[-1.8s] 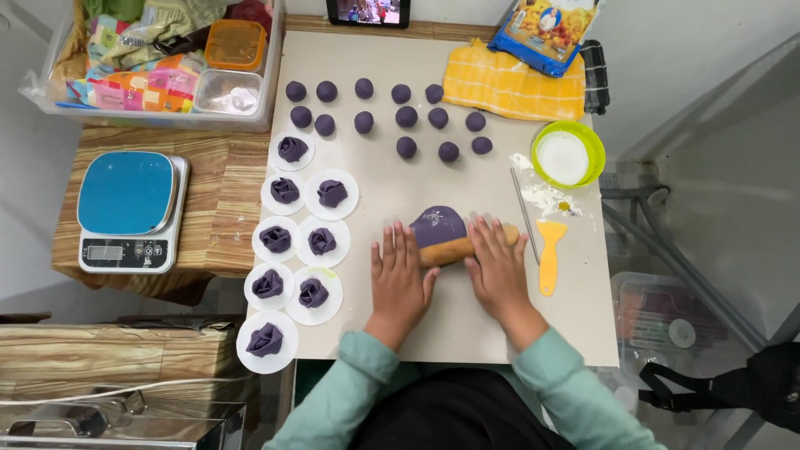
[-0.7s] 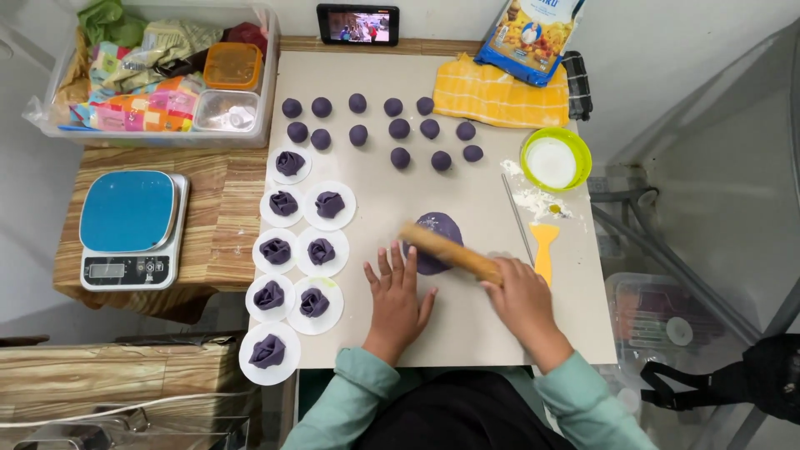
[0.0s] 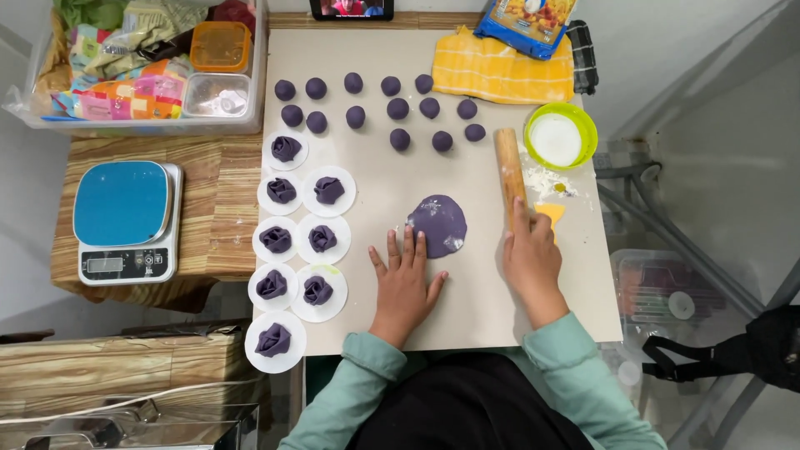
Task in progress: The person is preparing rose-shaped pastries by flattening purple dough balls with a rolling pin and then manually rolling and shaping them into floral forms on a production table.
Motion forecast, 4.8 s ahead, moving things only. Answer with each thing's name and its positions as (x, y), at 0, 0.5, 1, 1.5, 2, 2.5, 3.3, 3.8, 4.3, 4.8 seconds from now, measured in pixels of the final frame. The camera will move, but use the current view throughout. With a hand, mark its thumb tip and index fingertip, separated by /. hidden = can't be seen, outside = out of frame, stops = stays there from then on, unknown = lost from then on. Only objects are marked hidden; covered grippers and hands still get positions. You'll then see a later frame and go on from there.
wooden rolling pin: (512, 190) (515, 173) (515, 173) (515, 173) (515, 173) (515, 171) (436, 256) (439, 232) (440, 247) (438, 237)
flattened purple dough piece: (436, 226) (436, 226) (436, 226) (437, 227) (438, 241) stops
left hand: (447, 272)/(422, 235) (444, 273)/(419, 236) (435, 236)/(412, 205) (419, 212)/(419, 205) (424, 234)/(425, 233) (411, 217)/(403, 190) (425, 245)/(393, 208) (422, 192)/(390, 160) (423, 228)/(393, 196) (425, 213)/(390, 183)
right hand: (513, 235)/(520, 200) (558, 244)/(561, 233) (547, 237)/(554, 224) (447, 211)/(434, 189) (442, 225)/(442, 225) (494, 195)/(500, 176) (478, 269)/(462, 246) (456, 210)/(450, 180) (450, 244)/(463, 200) (453, 220)/(462, 181)

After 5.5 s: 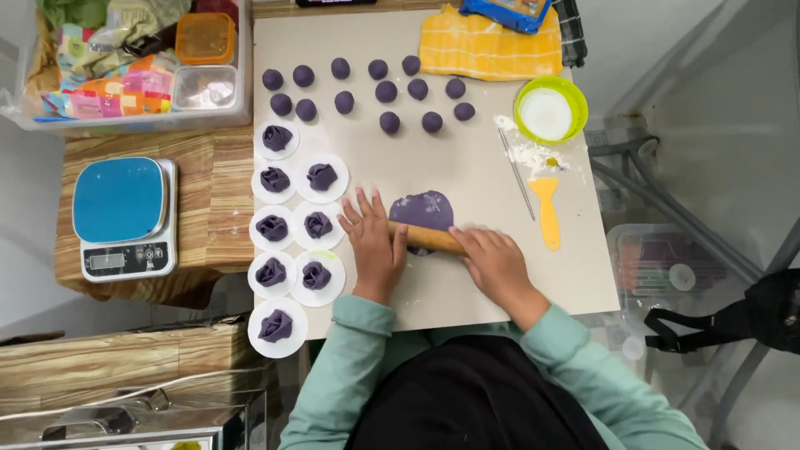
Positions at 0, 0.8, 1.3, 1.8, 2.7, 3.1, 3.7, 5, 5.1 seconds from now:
wooden rolling pin: (432, 239) (502, 146) stops
yellow plastic dough scraper: (548, 210) (552, 211) (555, 211) (556, 213) (443, 225) (439, 226) (481, 246) (456, 204) (466, 196)
left hand: (405, 225)/(375, 193) (399, 226)/(374, 191) (387, 223)/(365, 191) (381, 220)/(363, 190) (364, 218)/(356, 188) stops
right hand: (464, 261)/(453, 232) (524, 176)/(534, 149) (567, 231)/(580, 217) (554, 233)/(573, 238) (441, 219)/(445, 209) (436, 224)/(437, 219) (478, 239)/(478, 237) (443, 202)/(460, 199) (456, 194)/(472, 190)

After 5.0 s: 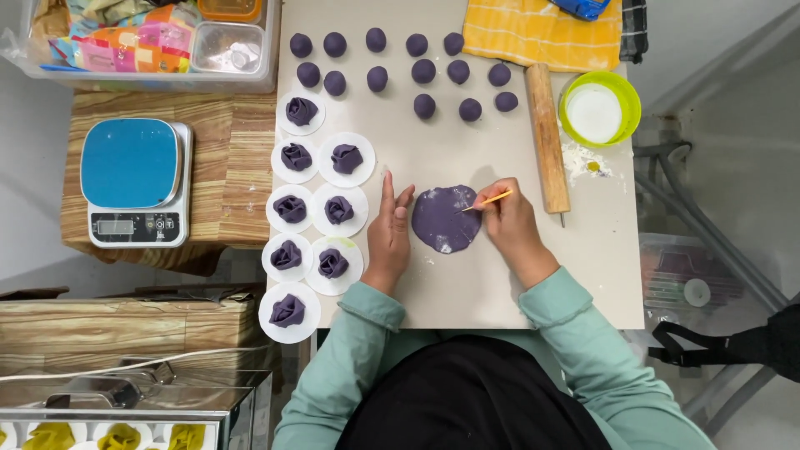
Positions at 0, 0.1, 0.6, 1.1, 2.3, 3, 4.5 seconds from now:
yellow plastic dough scraper: (488, 201) (500, 194) (457, 193) (459, 194) (434, 201) (467, 228) (505, 230)
left hand: (398, 208)/(386, 173) (398, 208)/(387, 174) (390, 207)/(380, 172) (391, 207)/(383, 172) (364, 210)/(361, 171) (365, 209)/(355, 172) (387, 209)/(367, 173)
right hand: (475, 197)/(492, 196) (489, 190)/(507, 187) (446, 195)/(448, 171) (452, 197)/(455, 191) (430, 202)/(423, 200) (448, 234)/(460, 217) (509, 248)/(517, 215)

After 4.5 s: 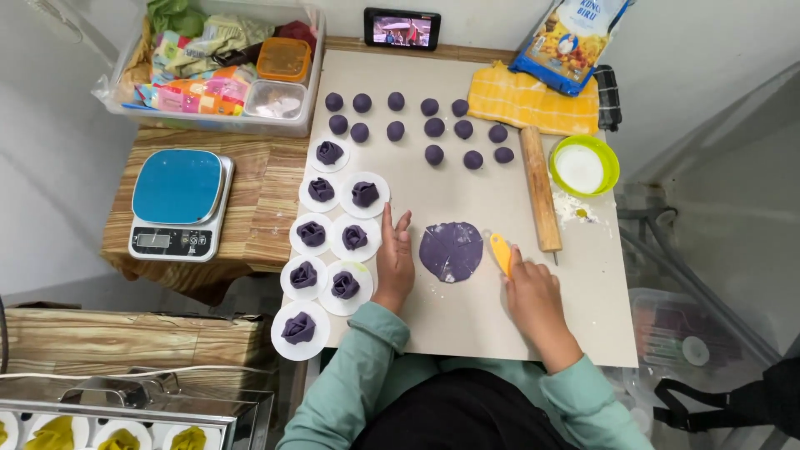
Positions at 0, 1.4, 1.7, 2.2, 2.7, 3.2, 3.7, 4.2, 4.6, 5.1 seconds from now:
yellow plastic dough scraper: (504, 259) (521, 248) stops
left hand: (400, 234)/(384, 204) (407, 232)/(413, 217) (423, 234)/(421, 218) (434, 240)/(437, 240) (439, 249)/(440, 246) (445, 261)/(443, 259) (442, 261)/(440, 254) (444, 262)/(442, 242) (445, 263)/(443, 243) (444, 265)/(445, 249)
right hand: (507, 278)/(514, 250) (459, 236)/(457, 219) (444, 228)/(448, 227) (439, 248)/(444, 220) (444, 244)/(439, 218) (447, 244)/(444, 236) (447, 248)/(448, 242) (451, 241)/(452, 239) (457, 240)/(457, 240) (456, 246)/(461, 247)

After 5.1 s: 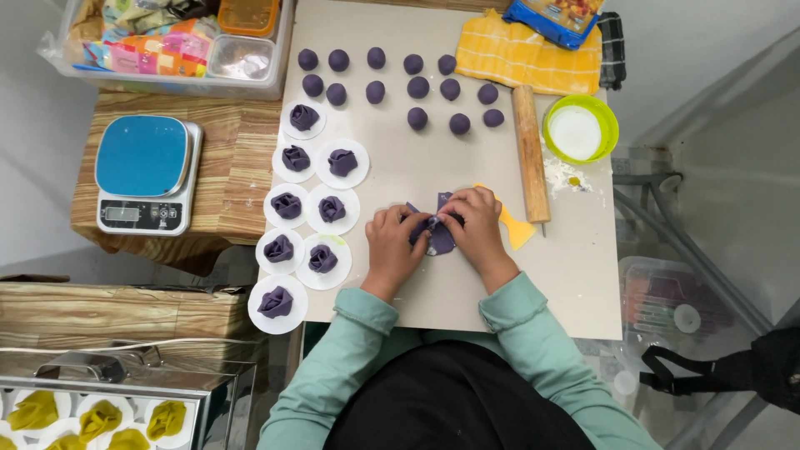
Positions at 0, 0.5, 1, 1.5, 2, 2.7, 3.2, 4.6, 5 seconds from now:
left hand: (426, 236)/(427, 219) (427, 234)/(425, 217) (415, 224)/(414, 212) (415, 223)/(417, 216) (424, 237)/(428, 233) (421, 232)/(419, 228) (422, 230)/(423, 231) (435, 205)/(436, 206) (426, 212)/(434, 209)
right hand: (439, 216)/(444, 216) (441, 213)/(446, 211) (439, 241)/(444, 230) (427, 258)/(438, 247) (434, 234)/(439, 225) (451, 222)/(449, 226) (450, 225)/(449, 226) (442, 206)/(446, 204) (446, 211)/(444, 209)

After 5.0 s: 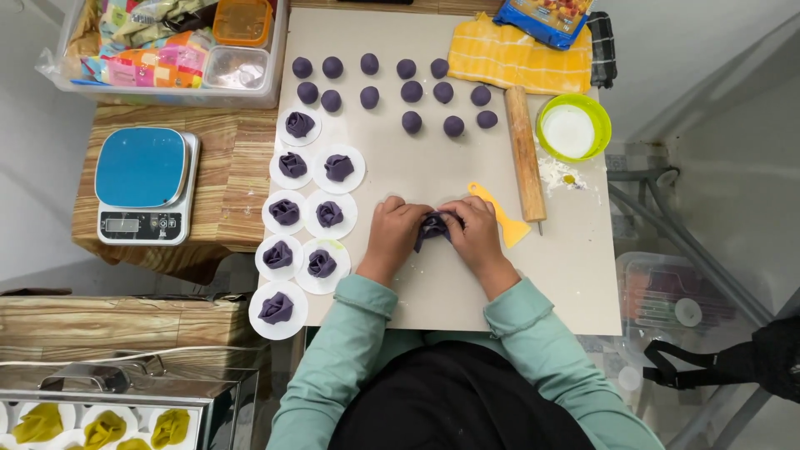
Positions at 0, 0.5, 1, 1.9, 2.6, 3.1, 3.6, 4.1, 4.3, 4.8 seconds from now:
flattened purple dough piece: (432, 228) (434, 226) (436, 225) (421, 227) (418, 227) (417, 223) (424, 223) (435, 222) stops
left hand: (423, 214)/(431, 211) (422, 219)/(431, 198) (428, 215)/(431, 210) (398, 222)/(398, 218) (386, 224)/(404, 210) (390, 228)/(406, 213) (400, 222)/(413, 218) (417, 212)/(422, 209) (418, 214)/(425, 210) (414, 219)/(422, 217)
right hand: (443, 213)/(441, 210) (450, 221)/(441, 207) (446, 227)/(448, 226) (410, 251)/(426, 239) (404, 249)/(416, 236) (418, 231)/(428, 231) (423, 236)/(431, 236) (433, 237)/(436, 237) (436, 235)/(437, 234) (440, 232)/(453, 219)

